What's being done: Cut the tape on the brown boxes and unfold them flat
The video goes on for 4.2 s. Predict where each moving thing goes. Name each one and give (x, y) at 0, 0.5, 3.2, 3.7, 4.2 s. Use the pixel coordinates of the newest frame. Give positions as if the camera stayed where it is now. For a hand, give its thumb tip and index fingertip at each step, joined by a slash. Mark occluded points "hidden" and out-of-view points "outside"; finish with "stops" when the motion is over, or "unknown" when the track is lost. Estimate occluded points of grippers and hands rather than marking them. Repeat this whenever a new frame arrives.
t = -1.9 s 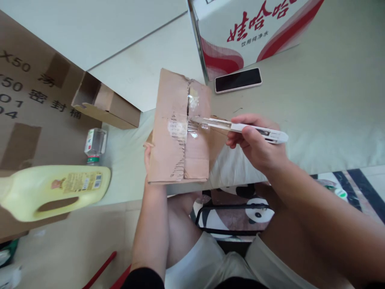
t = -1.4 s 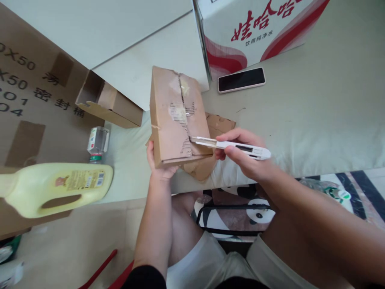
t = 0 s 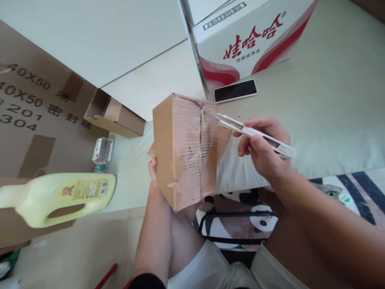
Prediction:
white utility knife: (253, 134) (241, 138) (245, 145) (245, 154) (243, 135)
brown box with clear tape: (185, 149) (185, 148) (198, 147) (192, 136) (174, 128)
left hand: (154, 156)/(166, 151) (155, 158)/(166, 153) (168, 158)/(179, 154) (166, 156)/(178, 149) (151, 150)/(164, 143)
right hand: (250, 135)/(245, 128) (234, 143)/(235, 134) (236, 148)/(234, 136) (232, 148)/(223, 147) (232, 140)/(235, 127)

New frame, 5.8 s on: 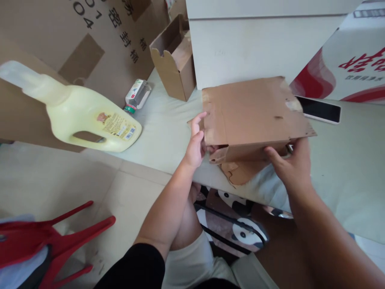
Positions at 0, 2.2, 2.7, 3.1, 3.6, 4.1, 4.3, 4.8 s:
brown box with clear tape: (256, 120) (259, 187) (242, 146) (225, 131) (226, 132) (240, 137) (245, 139) (269, 125)
flat brown cardboard: (242, 171) (242, 171) (242, 171) (242, 171) (242, 171) (280, 140) (293, 132) (357, 146)
right hand: (265, 146)/(282, 135) (293, 163)/(300, 162) (336, 138)/(317, 142) (274, 153)/(281, 153) (275, 154)/(280, 151) (290, 150)/(303, 142) (301, 146)/(306, 143) (338, 161)/(318, 157)

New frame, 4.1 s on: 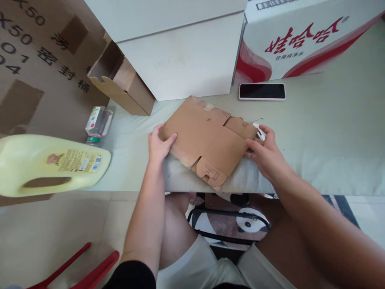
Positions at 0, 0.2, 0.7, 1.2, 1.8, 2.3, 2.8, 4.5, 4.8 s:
brown box with clear tape: (205, 138) (208, 140) (214, 124) outside hidden hidden hidden hidden hidden
flat brown cardboard: (241, 130) (248, 120) (303, 127) hidden hidden hidden hidden hidden hidden
brown box with torn seam and tape patch: (122, 82) (122, 82) (122, 82) (122, 82) (122, 82) (122, 82) (114, 99) (203, 150) (200, 151)
left hand: (175, 136)/(163, 126) (170, 132)/(158, 125) (144, 126)/(150, 125) (152, 129)/(158, 125) (152, 125)/(156, 123) (119, 132)/(123, 135) (98, 140)/(104, 146) (157, 130)/(155, 128) (159, 131)/(167, 129)
right hand: (246, 139)/(257, 127) (250, 134)/(258, 128) (272, 142)/(264, 140) outside (315, 79)/(329, 67) (137, 111)/(132, 97) (121, 106)/(122, 104) unknown

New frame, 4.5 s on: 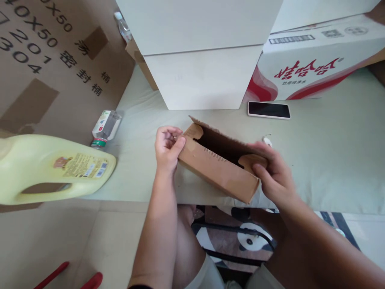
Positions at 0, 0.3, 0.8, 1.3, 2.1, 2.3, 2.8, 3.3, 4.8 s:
white utility knife: (267, 142) (267, 142) (267, 142) (267, 142) (358, 150) (327, 183) (329, 199) (347, 196) hidden
brown box with torn seam and tape patch: (221, 161) (218, 161) (219, 123) (224, 151) (226, 159) (226, 157) (232, 159) (234, 160) (238, 162)
left hand: (182, 139)/(177, 136) (181, 140)/(187, 138) (182, 132)/(195, 138) (190, 135)/(186, 128) (200, 137)/(201, 134) (203, 138)/(203, 134) (206, 139)/(207, 133) (208, 139)/(208, 135) (210, 139)/(210, 136)

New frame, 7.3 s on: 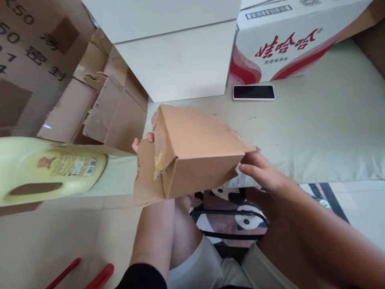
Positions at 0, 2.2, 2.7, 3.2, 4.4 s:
brown box with torn seam and tape patch: (192, 153) (200, 123) (364, 128) outside hidden
brown box with tabbed flaps: (96, 112) (96, 112) (96, 112) (96, 112) (149, 131)
left hand: (139, 127)/(151, 141) (143, 119)/(158, 120) (150, 126)/(158, 127) (147, 120)/(157, 123) (4, 184)/(41, 178)
right hand: (231, 167)/(219, 151) (250, 140)/(250, 151) (375, 168)/(380, 174) outside (144, 158)/(147, 162)

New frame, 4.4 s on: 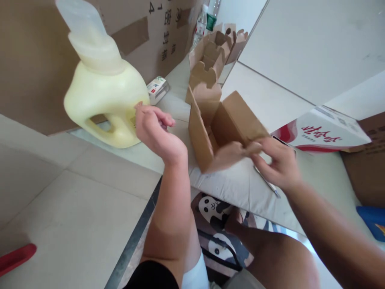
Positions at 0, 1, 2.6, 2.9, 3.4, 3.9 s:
brown box with tabbed flaps: (224, 130) (279, 167) (269, 135) (269, 142) (262, 150) (252, 152)
left hand: (145, 105)/(169, 120) (264, 133)/(258, 142) (243, 125)/(238, 138) (251, 142)/(244, 151) (248, 163)/(244, 166) (263, 147)/(256, 134)
right hand: (253, 154)/(252, 158) (303, 179)/(304, 175) (307, 187)/(287, 168) (307, 190)/(292, 169) (308, 187)/(295, 176) (285, 177)/(283, 174)

